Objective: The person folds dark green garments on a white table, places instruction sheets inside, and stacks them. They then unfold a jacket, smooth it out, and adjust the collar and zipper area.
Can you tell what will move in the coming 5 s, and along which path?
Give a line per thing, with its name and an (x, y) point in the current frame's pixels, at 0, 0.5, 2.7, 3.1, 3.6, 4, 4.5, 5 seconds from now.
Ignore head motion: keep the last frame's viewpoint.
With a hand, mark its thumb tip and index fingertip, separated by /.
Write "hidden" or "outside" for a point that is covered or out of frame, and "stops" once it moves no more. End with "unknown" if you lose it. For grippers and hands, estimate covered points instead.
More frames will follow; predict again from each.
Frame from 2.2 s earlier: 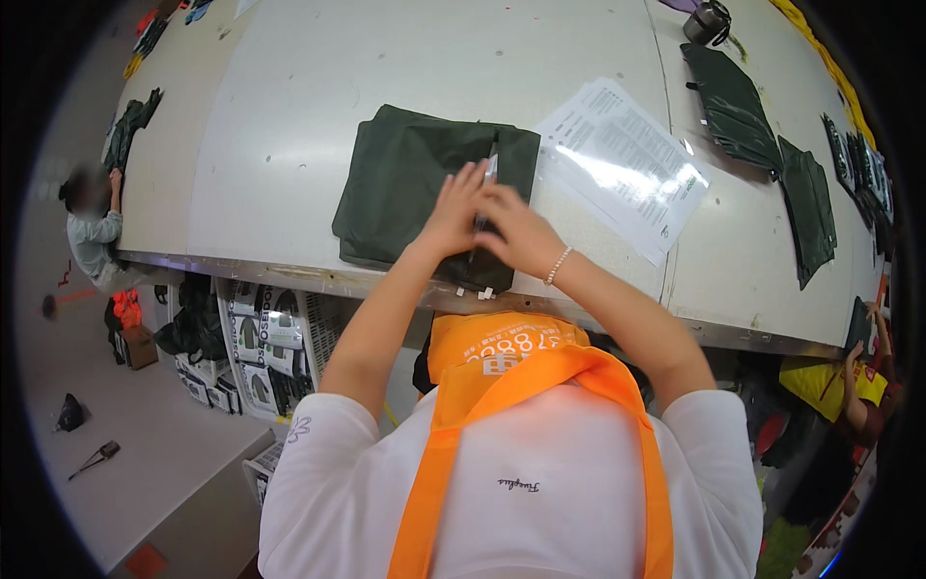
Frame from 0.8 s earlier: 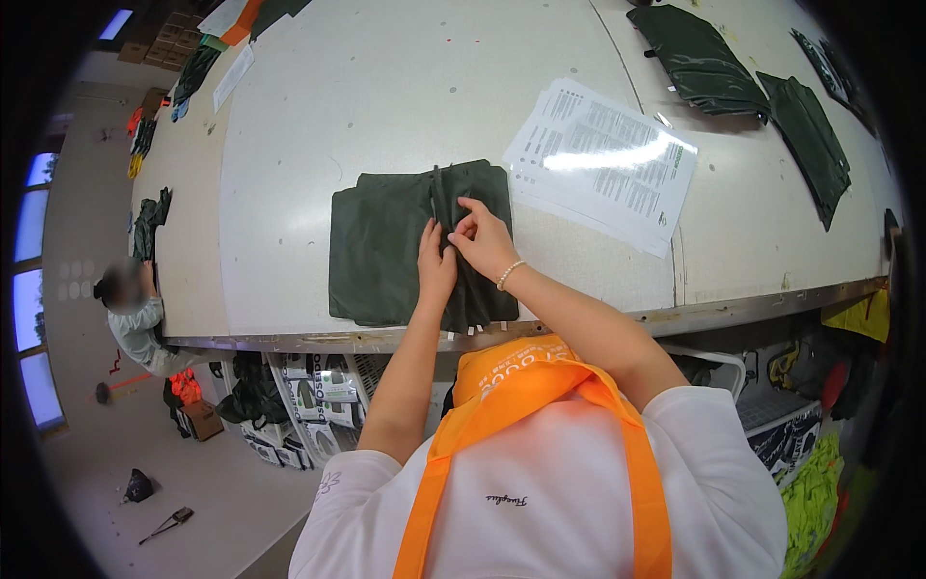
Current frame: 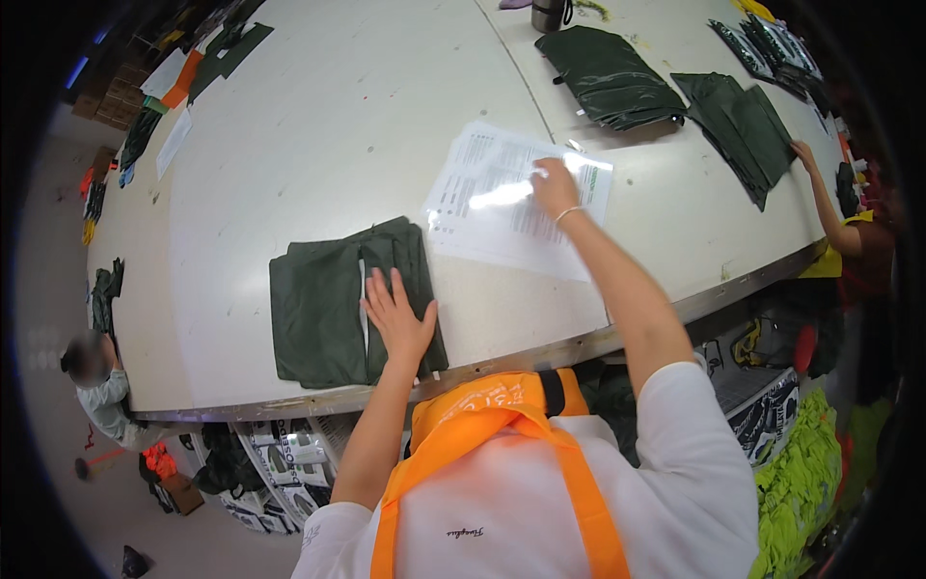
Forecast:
stack of printed instruction sheets: (518, 200) (517, 201) (519, 208) (517, 206) (508, 183) (527, 217) (536, 161) (609, 67)
left hand: (432, 302)/(394, 271) (471, 247)/(484, 259) (433, 247)/(437, 242) (441, 215)/(435, 192) (444, 219)/(409, 188) (455, 226)/(446, 215) (453, 196)/(432, 177) (419, 269)/(391, 243)
right hand: (534, 176)/(535, 165) (577, 180)/(599, 164) (584, 198)/(599, 189) (625, 233)/(622, 221) (604, 223)/(608, 212) (595, 238)/(597, 223) (599, 199)/(598, 194) (632, 97)/(641, 95)

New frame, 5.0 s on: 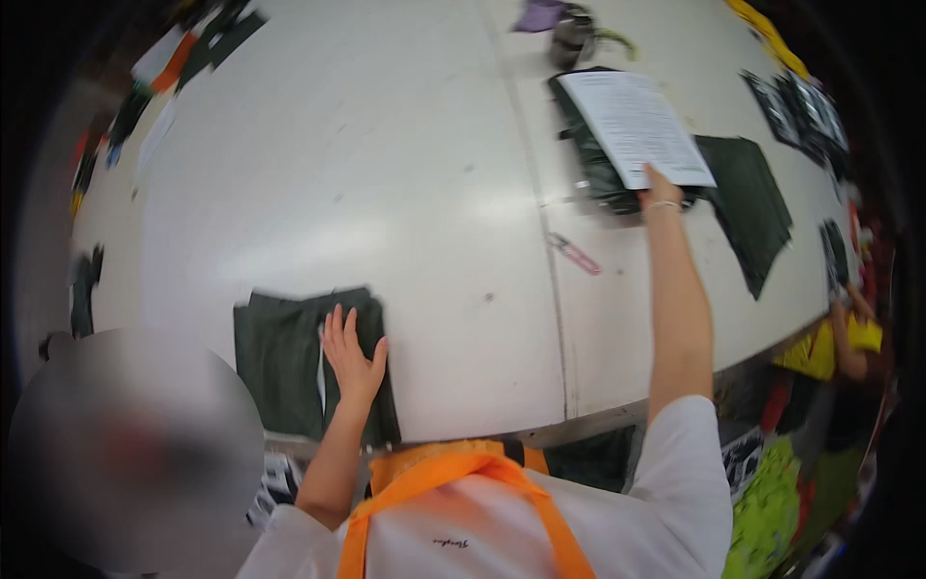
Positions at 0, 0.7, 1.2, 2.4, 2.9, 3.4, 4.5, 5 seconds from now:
dark green zippered pouch: (301, 369) (317, 371) (332, 355) (302, 354) (271, 362) (280, 361) (289, 358) (322, 349)
dark green zippered pouch: hidden hidden hidden hidden (316, 310) (316, 310) (316, 310) (302, 335)
black marker pen: hidden hidden (508, 213) (411, 285) (338, 339) (358, 275) (372, 288) (383, 331)
left hand: (383, 338)/(354, 308) (366, 306)/(320, 310) (283, 313)/(251, 313) (340, 360)/(326, 323) (320, 368)/(311, 361) (331, 317)/(329, 297) (341, 312)/(337, 289) (305, 286)/(309, 270)
right hand: (651, 165)/(661, 161) (562, 145)/(563, 140) (499, 228)/(494, 220) (422, 259)/(420, 244) (324, 328)/(326, 342) (336, 270)/(341, 264) (351, 280)/(356, 284) (388, 337)/(377, 317)

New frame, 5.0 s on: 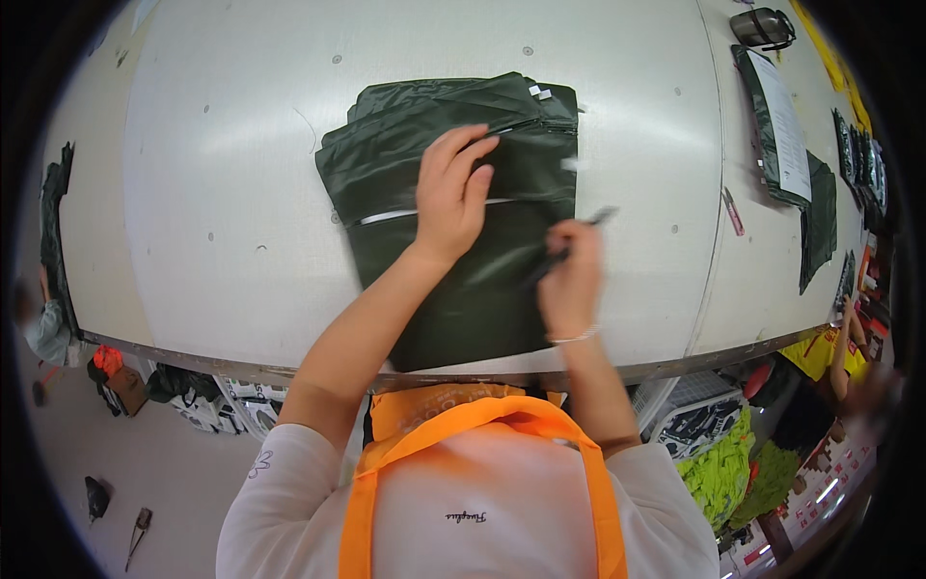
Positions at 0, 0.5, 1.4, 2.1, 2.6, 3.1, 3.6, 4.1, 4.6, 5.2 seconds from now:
dark green zippered pouch: (470, 258) (647, 230) (650, 229) (650, 229) hidden hidden hidden hidden hidden hidden
dark green zippered pouch: (458, 238) (405, 260) (397, 270) (403, 270) (657, 224) (658, 218) (658, 218) (658, 218) (658, 218) hidden
dark green zippered pouch: hidden (536, 194) (536, 194) (536, 194) (447, 213) (400, 274) (399, 270) (400, 268) (480, 247) (660, 215)
dark green zippered pouch: hidden hidden hidden hidden hidden (473, 142) (473, 142) (473, 142) (473, 142) (409, 254)
black marker pen: (572, 246) (700, 227) (549, 211) (494, 258) (733, 228) (577, 196) (555, 207) (556, 210) (552, 286) (670, 228)
left hand: (484, 165)/(493, 142) (499, 243)/(506, 208) (493, 218)/(496, 187) (474, 202)/(477, 181) (542, 196)/(545, 162) (495, 225)/(497, 194) (498, 215)/(501, 188) (495, 215)/(499, 191) (499, 193)/(508, 171) (497, 224)/(501, 191)
right hand: (573, 254)/(570, 228) (698, 206)/(707, 187) (514, 187)/(520, 189) (490, 247)/(492, 231) (738, 230)/(743, 216) (542, 179)/(544, 171) (520, 187)/(524, 189) (522, 189)/(526, 189) (564, 252)/(577, 237) (645, 193)/(647, 171)

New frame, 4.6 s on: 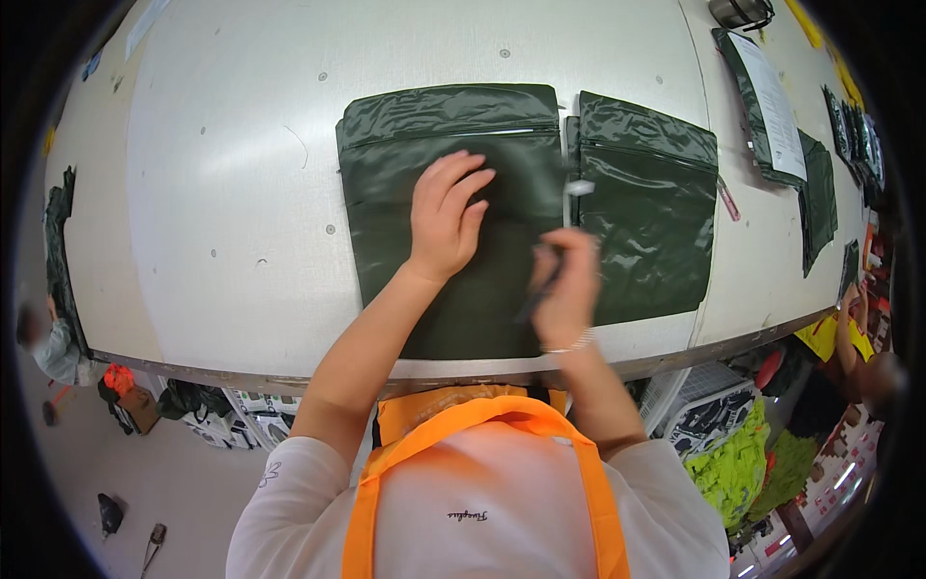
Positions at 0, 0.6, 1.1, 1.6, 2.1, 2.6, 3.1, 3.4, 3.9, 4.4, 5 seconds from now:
dark green zippered pouch: (470, 249) (648, 205) (648, 205) (648, 205) (648, 205) hidden hidden hidden hidden hidden hidden
dark green zippered pouch: (449, 123) (399, 259) (394, 272) (395, 269) (396, 269) (649, 215) stops
dark green zippered pouch: hidden (453, 145) (453, 145) (453, 145) (453, 145) (446, 210) (404, 267) stops
black marker pen: (544, 284) (659, 217) (545, 198) (542, 202) (489, 259) (737, 217) (559, 189) (549, 192) (545, 194) (571, 215) (571, 325)
left hand: (483, 195)/(490, 172) (488, 226)/(488, 194) (490, 210)/(492, 182) (490, 210)/(492, 182) (477, 201)/(479, 179) (531, 180)/(531, 154) (496, 209)/(498, 182) (498, 205)/(498, 180) (498, 205)/(497, 180) (496, 214)/(495, 198) (504, 315)/(495, 303)
right hand: (554, 249)/(565, 233) (631, 184)/(631, 162) (513, 181)/(517, 181) (509, 183)/(514, 185) (483, 248)/(487, 235) (736, 206)/(741, 197) (524, 176)/(524, 171) (512, 177)/(515, 176) (510, 179)/(513, 180) (527, 203)/(530, 201) (517, 317)/(533, 312)

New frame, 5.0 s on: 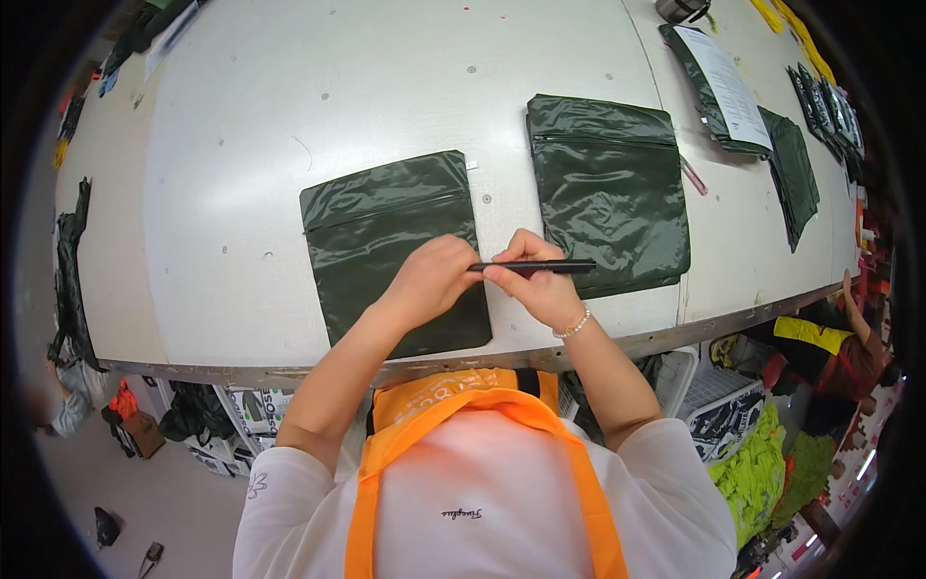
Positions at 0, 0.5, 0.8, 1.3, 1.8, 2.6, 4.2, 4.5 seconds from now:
dark green zippered pouch: (608, 195) (608, 195) (608, 195) (644, 186) hidden hidden hidden hidden
dark green zippered pouch: (394, 252) (394, 252) (405, 258) (589, 216) (590, 205) (249, 277) (150, 327) (150, 327)
black marker pen: (532, 266) (679, 236) (712, 158) stops
left hand: (478, 280)/(469, 268) (500, 253)/(469, 218) (474, 246)/(446, 223) (635, 178)/(612, 162) (502, 239)/(460, 224) (235, 337)/(225, 322) (309, 245)/(303, 214) (537, 331)/(556, 301)
right hand: (488, 274)/(503, 271) (681, 228)/(676, 222) (713, 170)/(709, 169) (648, 212)/(664, 193) (631, 211)/(651, 192) (273, 347)/(281, 349) unknown

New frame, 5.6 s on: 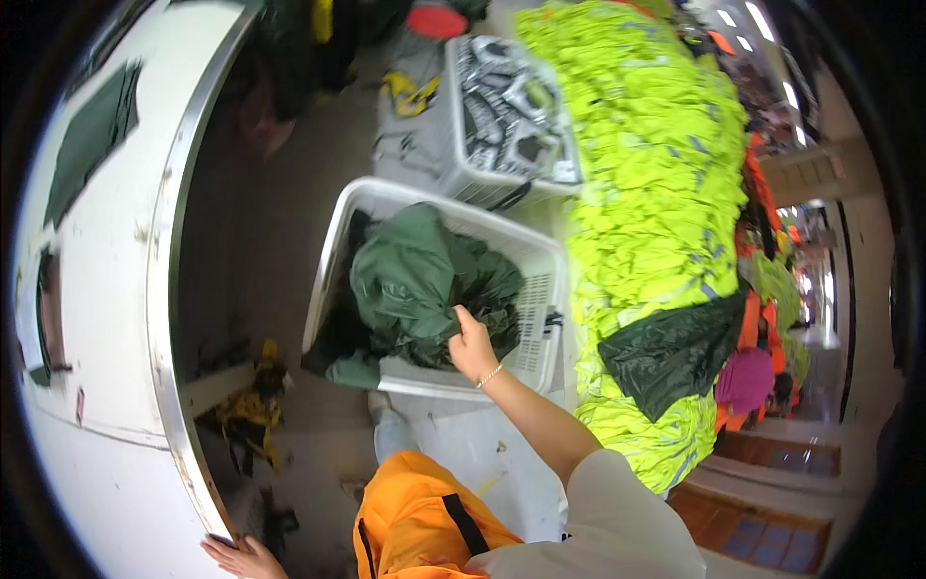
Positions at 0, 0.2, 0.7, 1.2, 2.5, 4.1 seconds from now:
dark green rain garment: (417, 275) (420, 359) outside outside outside hidden
left hand: (235, 531)/(205, 534) (305, 494)/(261, 471) outside outside unknown
right hand: (449, 338)/(442, 318) (426, 478)/(397, 463) unknown

